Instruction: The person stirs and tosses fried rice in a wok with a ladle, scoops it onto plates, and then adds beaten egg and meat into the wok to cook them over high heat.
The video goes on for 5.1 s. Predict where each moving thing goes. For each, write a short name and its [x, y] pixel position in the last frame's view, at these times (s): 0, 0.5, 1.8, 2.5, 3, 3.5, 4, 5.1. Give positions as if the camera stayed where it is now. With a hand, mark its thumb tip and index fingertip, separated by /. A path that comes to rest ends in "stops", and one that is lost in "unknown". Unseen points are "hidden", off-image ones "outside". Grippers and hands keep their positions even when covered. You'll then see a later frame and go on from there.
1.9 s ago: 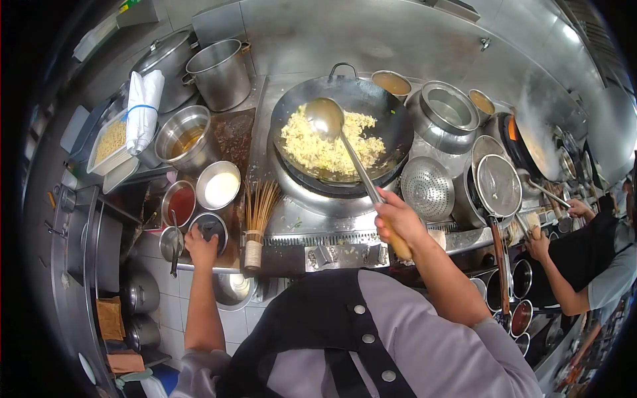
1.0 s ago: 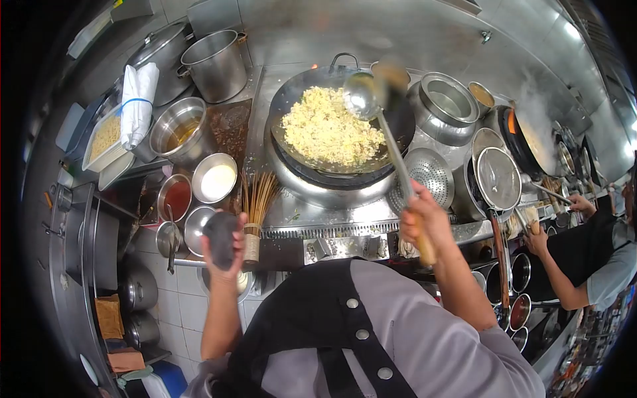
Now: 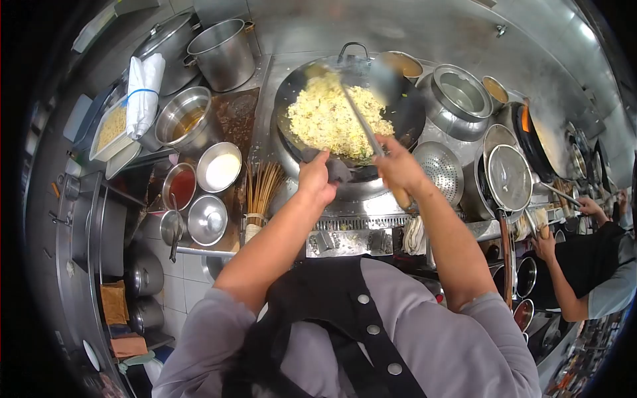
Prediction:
large black wok: [348, 109] [361, 122] [352, 118] [355, 130] [353, 125] [346, 114] [346, 108] [348, 124]
metal ladle with wooden handle: [367, 131] [409, 194] [406, 184] [412, 221] [408, 220] [439, 157] [379, 158] [392, 195]
dark grey cloth: [334, 169] [343, 184] [307, 234] [339, 189] [332, 188] [332, 170] [333, 169] [337, 190]
left hand: [323, 145]/[326, 148] [339, 159]/[341, 160] [298, 220]/[311, 208] [341, 166]/[342, 166] [331, 178]/[329, 180] [331, 157]/[330, 157] [333, 154]/[332, 152] [338, 168]/[338, 169]
right hand: [378, 159]/[379, 139] [459, 275]/[456, 240] [419, 263]/[428, 234] [448, 283]/[447, 257] [447, 285]/[447, 253] [427, 219]/[439, 194] [396, 200]/[396, 178] [437, 258]/[430, 221]

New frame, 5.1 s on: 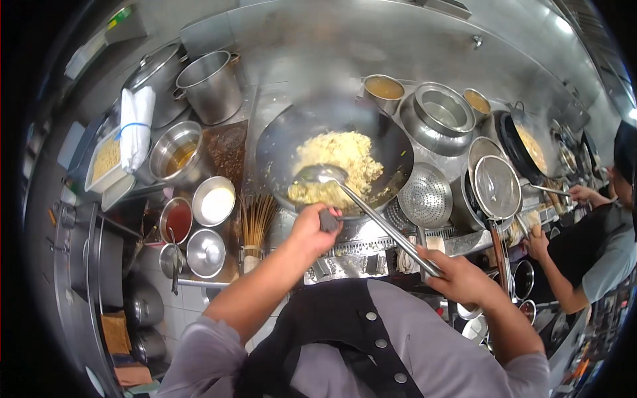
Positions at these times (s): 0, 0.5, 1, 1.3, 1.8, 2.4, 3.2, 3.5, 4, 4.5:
large black wok: [334, 157] [342, 162] [341, 158] [334, 184] [334, 168] [336, 153] [335, 152] [336, 158] [333, 168] [330, 179]
metal ladle with wooden handle: [380, 221] [401, 243] [401, 235] [411, 212] [408, 216] [393, 209] [394, 239] [383, 201] [382, 205] [379, 214]
dark grey cloth: [328, 220] [322, 230] [322, 216] [312, 266] [312, 241] [321, 224] [320, 209] [325, 242] [321, 261] [316, 277]
left hand: [328, 199]/[328, 200] [324, 215]/[322, 217] [322, 205]/[320, 206] [315, 241]/[312, 244] [316, 224]/[312, 225] [320, 215]/[318, 215] [323, 193]/[323, 192] [324, 227]/[321, 227] [321, 234]/[316, 236] [316, 247]/[312, 250]
right hand: [429, 275]/[419, 242] [443, 303]/[437, 268] [426, 281]/[420, 257] [436, 282]/[431, 251] [440, 285]/[432, 256] [422, 245]/[413, 226] [427, 299]/[425, 267] [414, 260]/[413, 232] [416, 267]/[414, 238] [412, 274]/[410, 243]

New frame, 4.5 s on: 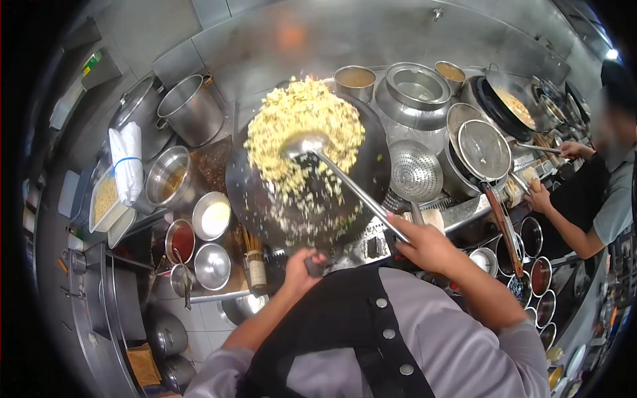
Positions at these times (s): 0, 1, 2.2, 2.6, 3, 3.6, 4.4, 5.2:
large black wok: [308, 169] [293, 138] [314, 165] [317, 168] [322, 199] [292, 316] outside outside
metal ladle with wooden handle: [358, 191] [405, 187] [358, 234] [385, 248] [355, 310] [144, 325] hidden outside
dark grey cloth: [315, 266] [281, 228] [314, 260] [306, 263] [284, 278] [194, 235] [253, 371] [242, 332]
left hand: [309, 237]/[306, 241] [291, 224]/[279, 208] [311, 241]/[311, 242] [307, 242]/[307, 253] [291, 260]/[287, 261] [229, 254]/[218, 253] [276, 389]/[274, 385] [266, 350]/[263, 346]
right hand: [404, 245]/[395, 213] [412, 228]/[411, 211] [401, 269]/[401, 267] [417, 252]/[398, 258] [352, 320]/[355, 321] [140, 329]/[152, 343] unknown

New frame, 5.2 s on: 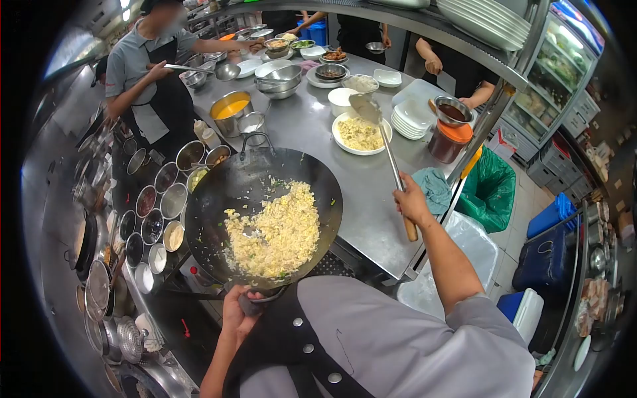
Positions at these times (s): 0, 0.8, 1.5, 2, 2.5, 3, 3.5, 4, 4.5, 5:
large black wok: [263, 219] [233, 220] [240, 252] [241, 261] [243, 247] [263, 187] [262, 178] [259, 179] [263, 183] [251, 198]
metal ladle with wooden handle: [391, 161] [313, 257] [338, 294] [268, 340] [281, 302] [346, 181] [385, 90] [364, 109] [393, 128] [344, 194]
dark grey cloth: [250, 302] [242, 303] [229, 317] [228, 320] [231, 320] [245, 272] [258, 262] [261, 263] [253, 267] [241, 278]
left hand: [246, 284]/[245, 287] [236, 292]/[238, 292] [227, 302]/[228, 301] [228, 306]/[228, 305] [230, 304]/[233, 302] [244, 252]/[246, 253] [254, 243]/[254, 244] [254, 244]/[253, 243] [249, 248]/[249, 247] [236, 258]/[237, 261]
right hand: [395, 191]/[399, 171] [336, 327]/[342, 298] [342, 360]/[355, 327] [281, 366]/[274, 347] [307, 338]/[291, 318] [377, 189]/[352, 190] [393, 96]/[395, 97] [389, 130]/[381, 114] [401, 155]/[399, 137] [372, 262]/[369, 232]

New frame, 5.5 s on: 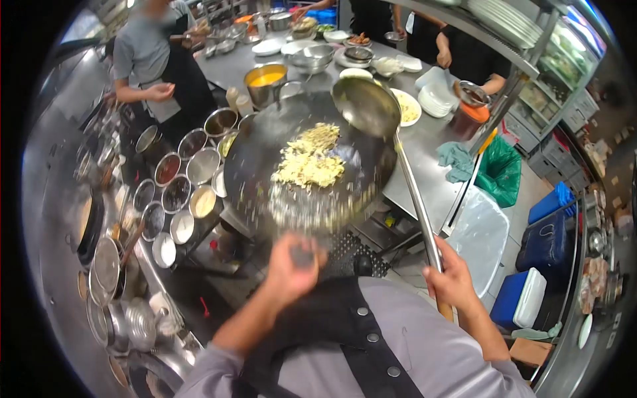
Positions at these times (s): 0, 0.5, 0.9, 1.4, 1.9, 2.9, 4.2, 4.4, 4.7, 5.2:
large black wok: [310, 166] [301, 195] [282, 156] [318, 195] [331, 161] [327, 125] [323, 183] [323, 163] [319, 142] [346, 102]
metal ladle with wooden handle: [414, 194] [410, 213] [383, 198] [378, 222] [440, 119] [392, 172] [402, 159] [407, 90] [389, 96] [416, 121]
dark grey cloth: [302, 256] [286, 283] [293, 290] [296, 273] [313, 242] [314, 197] [301, 262] [306, 246] [319, 225] [343, 172]
left hand: [301, 237]/[300, 241] [285, 257]/[285, 260] [292, 266]/[292, 266] [297, 251]/[296, 252] [309, 219]/[308, 223] [314, 191]/[316, 191] [300, 239]/[301, 242] [302, 225]/[302, 228] [313, 205]/[311, 209] [337, 154]/[335, 158]
right hand: [425, 270]/[429, 233] [421, 286]/[425, 248] [397, 267]/[396, 230] [419, 236]/[393, 232] [441, 138]/[437, 131] [421, 224]/[419, 193] [427, 160]/[427, 166] [410, 108]/[408, 95] [401, 116]/[398, 98] [437, 161]/[436, 137]

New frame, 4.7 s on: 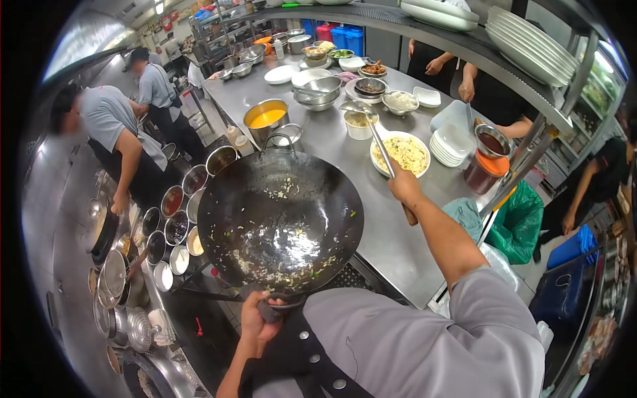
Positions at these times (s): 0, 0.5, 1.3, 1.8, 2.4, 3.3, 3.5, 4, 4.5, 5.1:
large black wok: [280, 222] [314, 174] [355, 114] [352, 105] [356, 99] [348, 90] [346, 91] [337, 89] [336, 87] [323, 124]
metal ladle with wooden handle: [382, 152] [404, 193] [429, 162] [421, 173] [378, 163] [415, 160] [402, 171] [454, 158] [442, 149] [434, 175]
dark grey cloth: [268, 308] [296, 262] [329, 185] [330, 169] [327, 156] [327, 149] [325, 148] [317, 146] [317, 145] [290, 198]
left hand: [264, 289]/[263, 292] [293, 241]/[290, 245] [333, 168]/[332, 167] [333, 154]/[332, 153] [332, 142]/[329, 142] [330, 136]/[329, 134] [329, 135]/[327, 134] [321, 132]/[318, 131] [319, 132]/[315, 129] [285, 175]/[283, 178]
right hand: [394, 178]/[394, 155] [422, 245]/[426, 215] [458, 210]/[453, 180] [445, 216]/[442, 185] [420, 216]/[412, 183] [442, 212]/[437, 183] [436, 218]/[428, 188] [497, 197]/[482, 172] [485, 188]/[469, 161] [439, 233]/[446, 205]

